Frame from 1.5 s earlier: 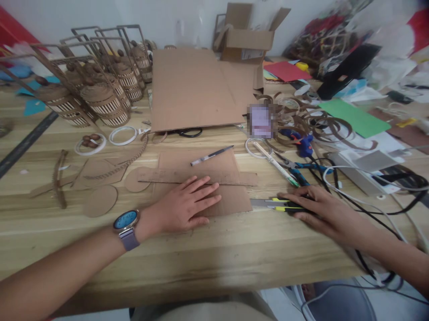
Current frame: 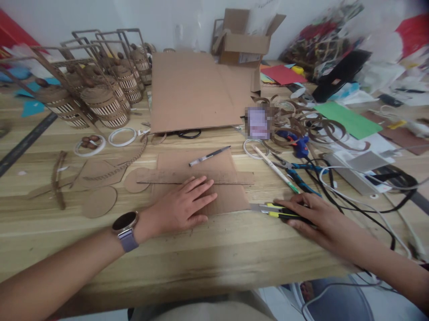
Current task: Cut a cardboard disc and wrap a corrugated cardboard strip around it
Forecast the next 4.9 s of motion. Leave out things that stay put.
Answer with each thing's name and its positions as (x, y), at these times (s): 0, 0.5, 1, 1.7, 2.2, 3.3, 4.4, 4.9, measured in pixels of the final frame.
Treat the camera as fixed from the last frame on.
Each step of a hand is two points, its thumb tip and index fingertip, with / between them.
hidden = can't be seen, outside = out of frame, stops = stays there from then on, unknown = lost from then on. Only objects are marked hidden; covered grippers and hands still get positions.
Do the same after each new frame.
yellow and black utility knife: (282, 211) (275, 195) (273, 199) (275, 207) (269, 196) (267, 192) (251, 209) (237, 210)
wide flat cardboard strip: (198, 177) (198, 177) (198, 177) (197, 175) (192, 164) (191, 161) (186, 163) (184, 164)
black and white pen: (209, 156) (209, 156) (209, 156) (209, 156) (202, 150) (196, 147) stops
left hand: (207, 219)/(215, 196) (205, 218)/(215, 203) (205, 216)/(216, 203) (212, 219)/(228, 205) (213, 208)/(226, 192) (199, 190)/(212, 179) (196, 193)/(208, 181) (197, 192)/(208, 180)
right hand: (291, 220)/(275, 202) (276, 202)/(264, 188) (275, 204)/(258, 191) (275, 212)/(259, 198) (272, 203)/(258, 189) (265, 196)/(258, 183) (252, 213)/(245, 195) (239, 217)/(234, 200)

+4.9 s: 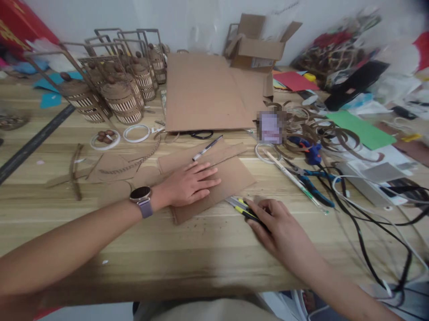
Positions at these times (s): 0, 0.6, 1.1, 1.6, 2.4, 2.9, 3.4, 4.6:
yellow and black utility knife: (250, 213) (237, 226) (227, 230) (214, 235) (208, 237) (205, 244) (196, 259) (212, 261)
small rectangular cardboard sheet: (204, 179) (205, 179) (205, 179) (207, 178) (207, 178) (207, 178) (205, 178) (212, 171)
wide flat cardboard strip: (202, 164) (204, 164) (204, 164) (205, 163) (205, 162) (205, 162) (204, 163) (211, 155)
left hand: (209, 192)/(220, 181) (210, 191)/(220, 181) (210, 189)/(220, 180) (209, 188)/(220, 180) (210, 189)/(220, 181) (210, 192)/(221, 181) (211, 195)/(220, 181) (197, 191)/(211, 184)
right hand: (252, 220)/(246, 203) (241, 231)/(234, 211) (231, 238)/(225, 216) (221, 243)/(211, 222) (215, 244)/(205, 223) (213, 258)/(203, 233) (205, 292)/(192, 246) (268, 187)/(262, 179)

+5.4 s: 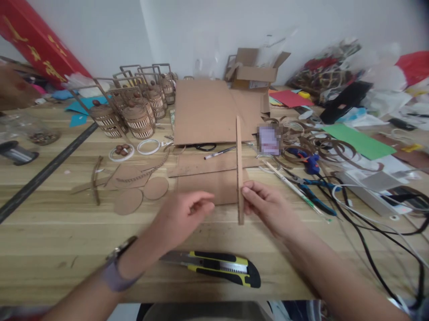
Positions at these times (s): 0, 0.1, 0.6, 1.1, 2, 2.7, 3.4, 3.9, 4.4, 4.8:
narrow corrugated cardboard strip: (240, 170) (232, 162) (216, 171) (190, 171) (190, 173) (192, 178) (202, 177) (206, 178) (208, 182) (216, 170)
left hand: (211, 204)/(215, 200) (223, 210)/(225, 203) (220, 201)/(215, 212) (211, 192)/(208, 195) (211, 192)/(207, 198) (212, 202)/(208, 210) (206, 212)/(208, 218) (205, 213)/(207, 218) (215, 212)/(213, 211) (214, 210)/(220, 213)
right hand: (240, 185)/(241, 196) (226, 183)/(228, 192) (216, 190)/(215, 194) (217, 204)/(211, 206) (216, 205)/(212, 206) (221, 203)/(218, 208) (216, 208)/(214, 212) (219, 208)/(216, 213) (223, 205)/(218, 208) (217, 208)/(212, 209)

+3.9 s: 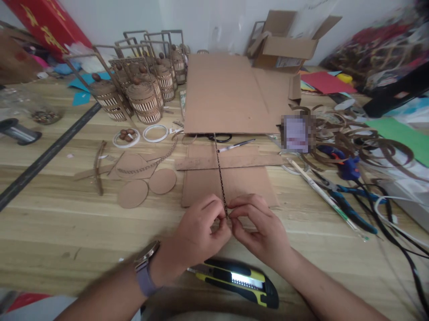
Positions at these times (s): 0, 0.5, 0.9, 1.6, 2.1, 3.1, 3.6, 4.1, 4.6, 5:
narrow corrugated cardboard strip: (221, 177) (224, 183) (235, 169) (234, 177) (232, 170) (231, 176) (228, 179) (230, 181) stops
left hand: (219, 219)/(221, 227) (230, 219)/(227, 217) (228, 215)/(236, 220) (223, 216)/(230, 220) (228, 211)/(242, 202) (226, 211)/(239, 203) (223, 211)/(235, 191) (227, 211)/(235, 194) (226, 211)/(237, 195) (227, 210)/(238, 198)
right hand: (235, 215)/(232, 221) (242, 213)/(237, 218) (233, 214)/(227, 216) (235, 213)/(231, 218) (230, 216)/(226, 215) (235, 213)/(230, 216) (235, 213)/(228, 218) (237, 212)/(234, 215) (240, 213)/(235, 216) (233, 211)/(230, 215)

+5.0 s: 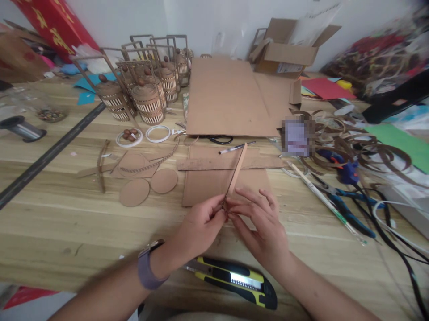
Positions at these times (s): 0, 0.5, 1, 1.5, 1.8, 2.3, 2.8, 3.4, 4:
narrow corrugated cardboard strip: (233, 185) (235, 185) (233, 187) (232, 185) (232, 187) (231, 189) (231, 192) stops
left hand: (227, 210)/(239, 199) (225, 214)/(240, 202) (225, 212)/(238, 203) (226, 208)/(238, 203) (227, 211)/(238, 204) (230, 209)/(240, 205) (229, 211)/(240, 206) stops

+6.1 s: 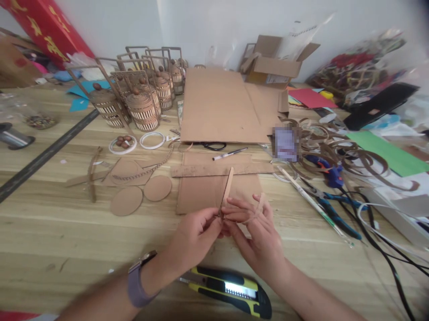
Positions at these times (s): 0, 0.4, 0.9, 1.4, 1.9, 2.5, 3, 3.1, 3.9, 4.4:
narrow corrugated cardboard strip: (224, 205) (224, 205) (224, 207) (223, 209) (221, 213) (220, 215) (221, 216) (221, 215) (218, 213) (216, 214)
left hand: (226, 218)/(233, 226) (227, 215)/(237, 218) (227, 219)/(236, 220) (226, 217)/(235, 222) (230, 217)/(230, 218) (226, 223)/(226, 220) (231, 222)/(232, 223) (232, 220)/(234, 222) (222, 216)/(234, 211) (221, 218)/(235, 210)
right hand: (231, 218)/(227, 224) (231, 220)/(228, 226) (236, 218)/(231, 221) (231, 219)/(229, 222) (231, 219)/(229, 224) (228, 222)/(225, 222) (232, 218)/(224, 216) (231, 218)/(224, 215) (226, 220)/(222, 224) (228, 223)/(222, 224)

